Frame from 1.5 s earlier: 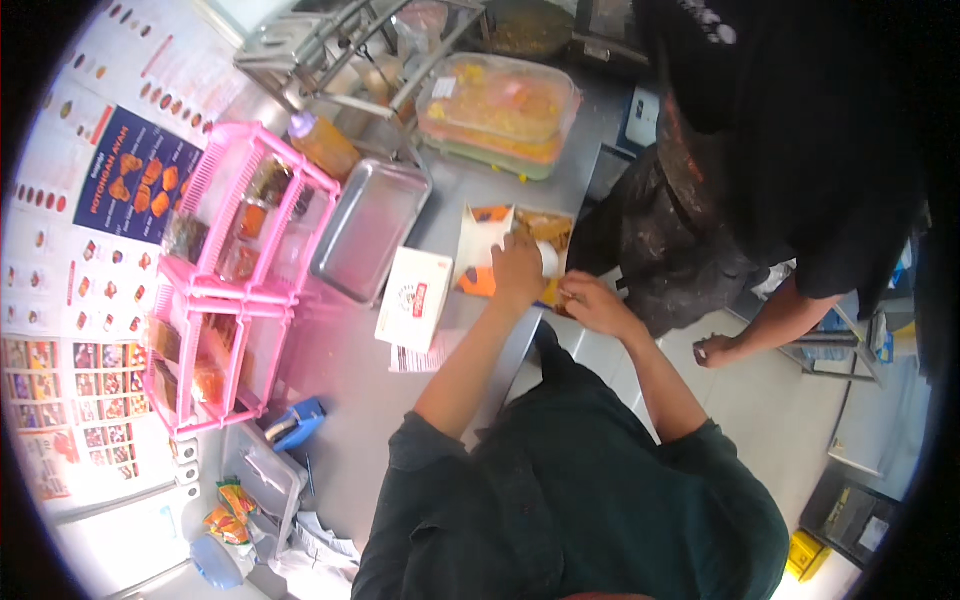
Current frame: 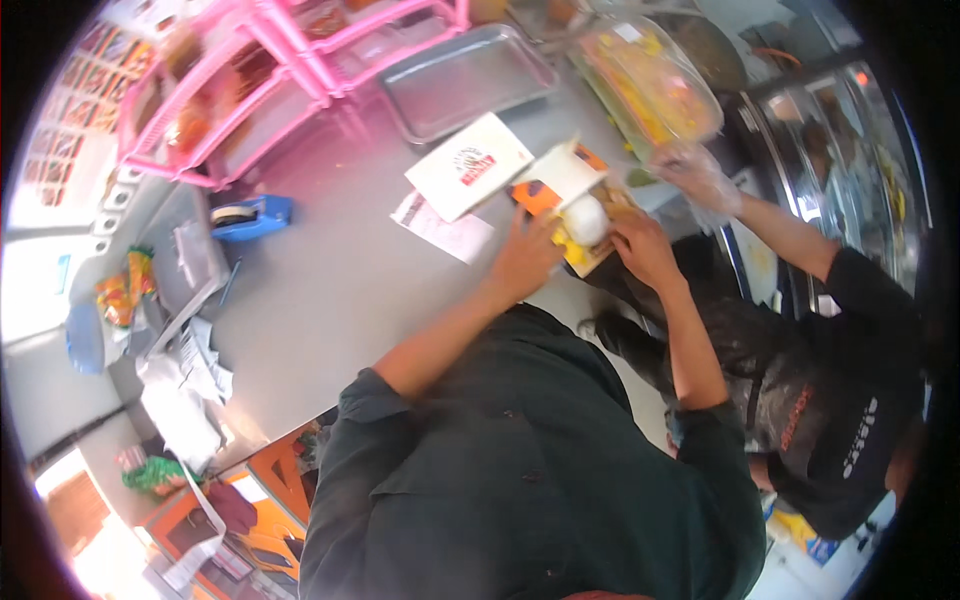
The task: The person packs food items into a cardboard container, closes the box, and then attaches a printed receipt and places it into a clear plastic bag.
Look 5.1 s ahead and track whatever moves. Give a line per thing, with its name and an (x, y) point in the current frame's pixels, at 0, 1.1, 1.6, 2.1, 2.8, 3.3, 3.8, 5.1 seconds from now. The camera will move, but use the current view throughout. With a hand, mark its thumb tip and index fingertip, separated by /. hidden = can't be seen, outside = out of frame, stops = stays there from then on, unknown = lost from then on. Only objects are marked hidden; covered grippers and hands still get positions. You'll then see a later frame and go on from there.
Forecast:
purple and orange cardboard meal box: (574, 207) (572, 206) hidden hidden (584, 195) (584, 204) (593, 200) (552, 224)
green sauce sachet: hidden hidden hidden hidden outside (580, 205) (582, 204) (562, 219)
dark sauce sachet: hidden (586, 237) (193, 52) outside outside stops
left hand: (551, 258)/(557, 249) (475, 270)/(472, 256) (355, 304)/(342, 304) (360, 311)/(344, 310) (343, 314)/(332, 316) (466, 271)/(461, 258) (578, 209)/(573, 206) (499, 241)/(476, 234)
right hand: (619, 238)/(617, 235) (585, 231)/(583, 228) (176, 48)/(186, 45) outside outside (610, 252)/(602, 249) (630, 228)/(626, 219) (600, 223)/(595, 221)

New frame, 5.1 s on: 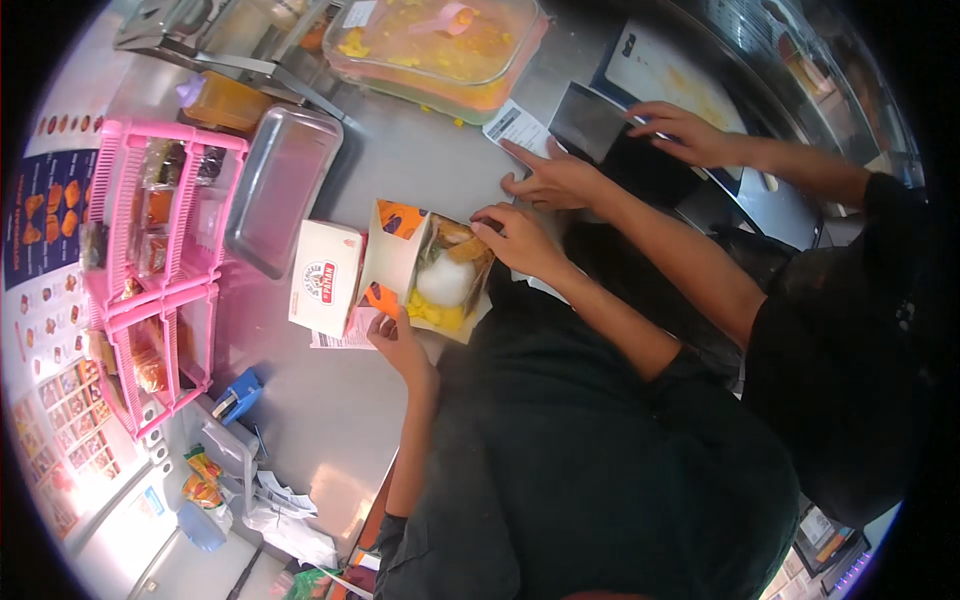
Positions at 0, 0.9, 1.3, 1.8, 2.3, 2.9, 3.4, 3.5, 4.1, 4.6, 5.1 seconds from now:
purple and orange cardboard meal box: (427, 270) (434, 276) (439, 276) (436, 281) (418, 279) (402, 274) (298, 447) (301, 448) (292, 459) stops
printed order receipt: (518, 130) (511, 151) (512, 153) (504, 162) (245, 222) (338, 466) (346, 483) (359, 488) stops
green sauce sachet: (434, 250) (434, 250) (434, 250) (434, 250) (434, 250) (434, 250) (434, 250) (434, 250) (321, 382) hidden hidden
left hand: (401, 309)/(384, 310) (481, 166)/(489, 144) (494, 167)/(485, 134) (482, 180)/(490, 145) (280, 278)/(240, 237) (342, 465)/(327, 456) (353, 462)/(320, 463) (346, 473)/(315, 473) (319, 438)/(302, 434) (307, 430)/(310, 428) (313, 428)/(311, 425)
right hand: (477, 229)/(477, 224) (474, 241)/(478, 238) (450, 240)/(457, 229) (424, 249)/(421, 237) (440, 226)/(436, 222) (439, 185)/(440, 191) (301, 400)/(308, 392) (305, 406)/(309, 396) (301, 429)/(298, 429) (298, 429)/(296, 425) (311, 425)/(306, 419)

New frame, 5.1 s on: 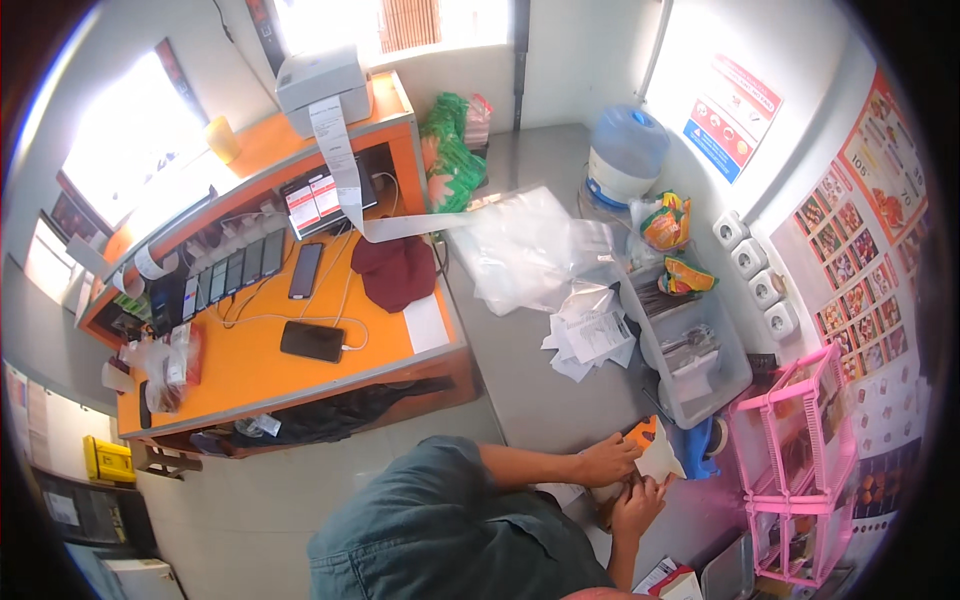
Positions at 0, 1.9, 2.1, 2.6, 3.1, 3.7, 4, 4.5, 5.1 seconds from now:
purple and orange cardboard meal box: (642, 465) (615, 495) (624, 480) (611, 483) (615, 471) (610, 466) (611, 463) (604, 462) (599, 468)
printed order receipt: (561, 497) (561, 497) (561, 497) (561, 497) (561, 497) (561, 497) (561, 497) (574, 462) (570, 488)
left hand: (622, 474)/(622, 469) (582, 472)/(611, 435) (617, 437)/(640, 403) (564, 452)/(600, 449) (564, 476)/(600, 451) (576, 460)/(601, 421) (573, 457)/(598, 427) (569, 494)/(590, 483) (574, 490)/(593, 482)
right hand: (629, 486)/(632, 477) (638, 509)/(656, 492) (664, 477)/(675, 469) (626, 518)/(631, 489) (594, 505)/(604, 467) (590, 501)/(613, 463) (593, 495)/(615, 460) (601, 487)/(615, 452) (600, 485)/(614, 449)

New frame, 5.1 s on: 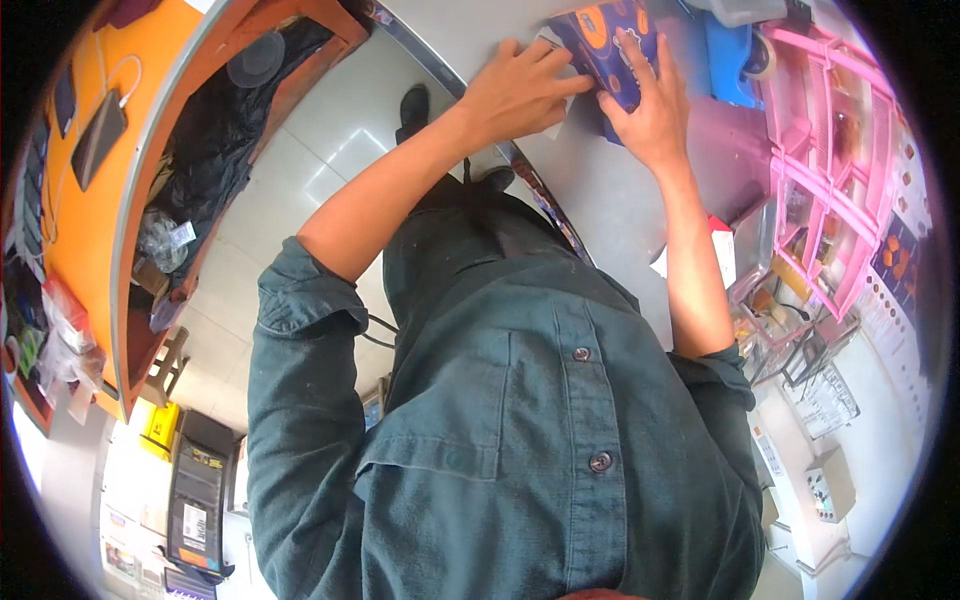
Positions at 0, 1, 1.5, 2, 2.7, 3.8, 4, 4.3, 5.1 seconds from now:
purple and orange cardboard meal box: (612, 57) (605, 59) (600, 58) (598, 48) (610, 46) (632, 58) stops
printed order receipt: (554, 97) (555, 109) (554, 96) (552, 77) stops
left hand: (559, 100)/(589, 85) (565, 103)/(585, 81) (561, 71)/(584, 43) (541, 51)/outside (595, 63)/(617, 2) (543, 398)/(583, 394) (488, 360)/(524, 366) (423, 260)/(441, 258) (341, 169)/(354, 157)
right hand: (601, 91)/(619, 31) (605, 100)/(628, 35) (593, 98)/(620, 33) (589, 79)/(628, 22) (667, 68)/(710, 54) (609, 387)/(628, 351) (568, 435)/(584, 410) (503, 411)/(508, 386) (331, 300)/(350, 294)

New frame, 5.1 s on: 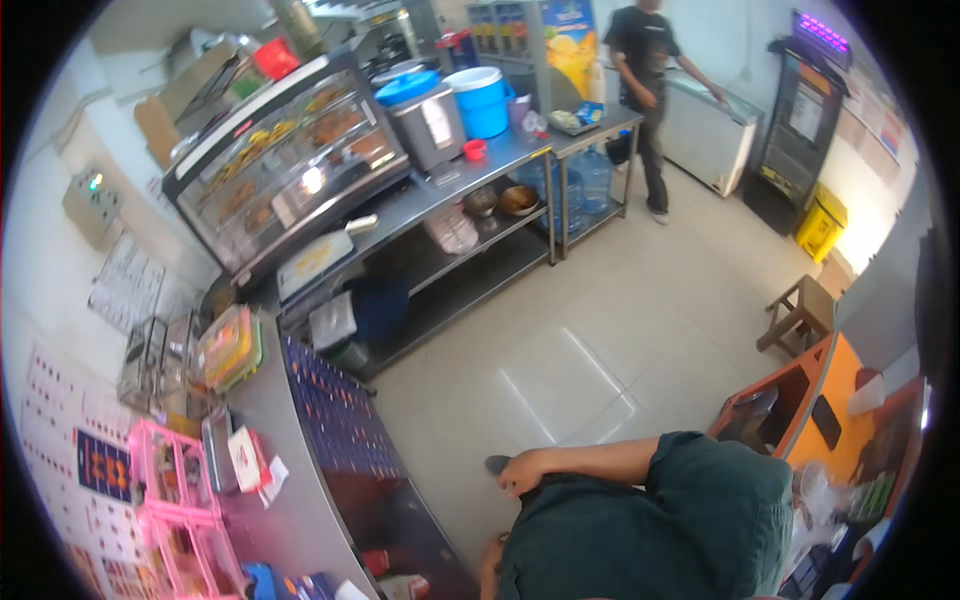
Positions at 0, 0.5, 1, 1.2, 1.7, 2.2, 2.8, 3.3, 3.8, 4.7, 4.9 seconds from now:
left hand: (512, 537)/(506, 536) (551, 569)/(553, 572) (543, 557)/(558, 552) (539, 551)/(542, 545) (469, 595)/(479, 595) unknown
right hand: (512, 498)/(502, 488) (515, 550)/(501, 548) (498, 544)/(491, 544) (465, 528)/(465, 531) (412, 584)/(424, 594) outside unknown

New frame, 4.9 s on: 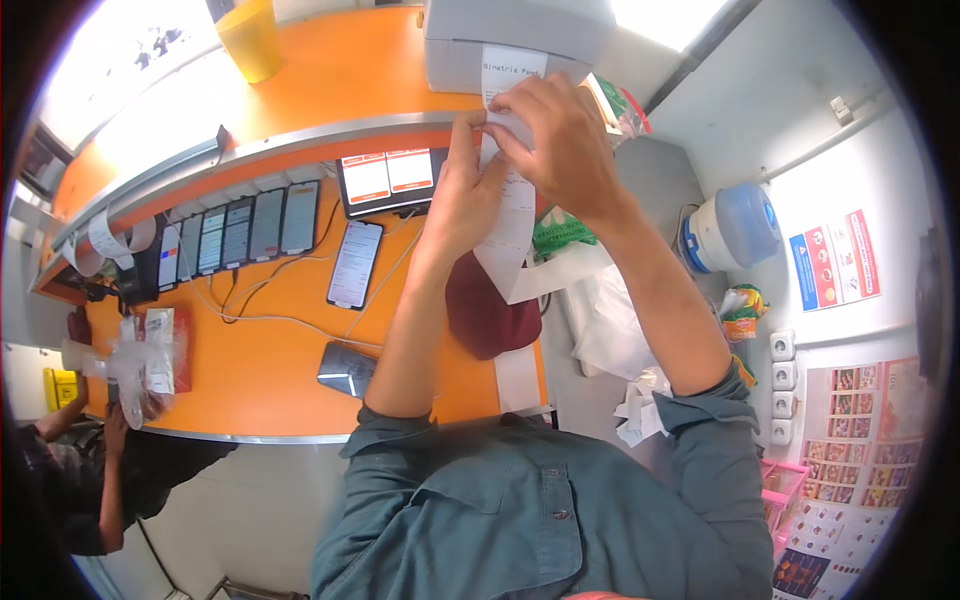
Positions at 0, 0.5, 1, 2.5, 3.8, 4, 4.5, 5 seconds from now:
purple and orange cardboard meal box: (638, 496) (638, 496) (638, 496) (638, 496) (620, 491) (632, 489) (644, 476) (646, 476)
long printed receipt strip: (510, 210) (500, 202) (499, 190) (463, 191) stops
small printed order label: hidden hidden hidden (596, 403) (667, 583) (650, 585) (649, 532) (664, 504)
left hand: (502, 156)/(491, 120) (496, 157)/(483, 120) (488, 150)/(480, 110) (574, 385)/(588, 383) (609, 498)/(646, 512) (621, 503)/(662, 505) (649, 502)/(673, 476) (652, 499)/(673, 478)
right hand: (496, 130)/(501, 110) (528, 88)/(530, 85) (503, 122)/(504, 108) (608, 422)/(612, 391) (662, 591)/(664, 587) (645, 592)/(645, 588) (647, 540)/(644, 535) (661, 511)/(662, 507)

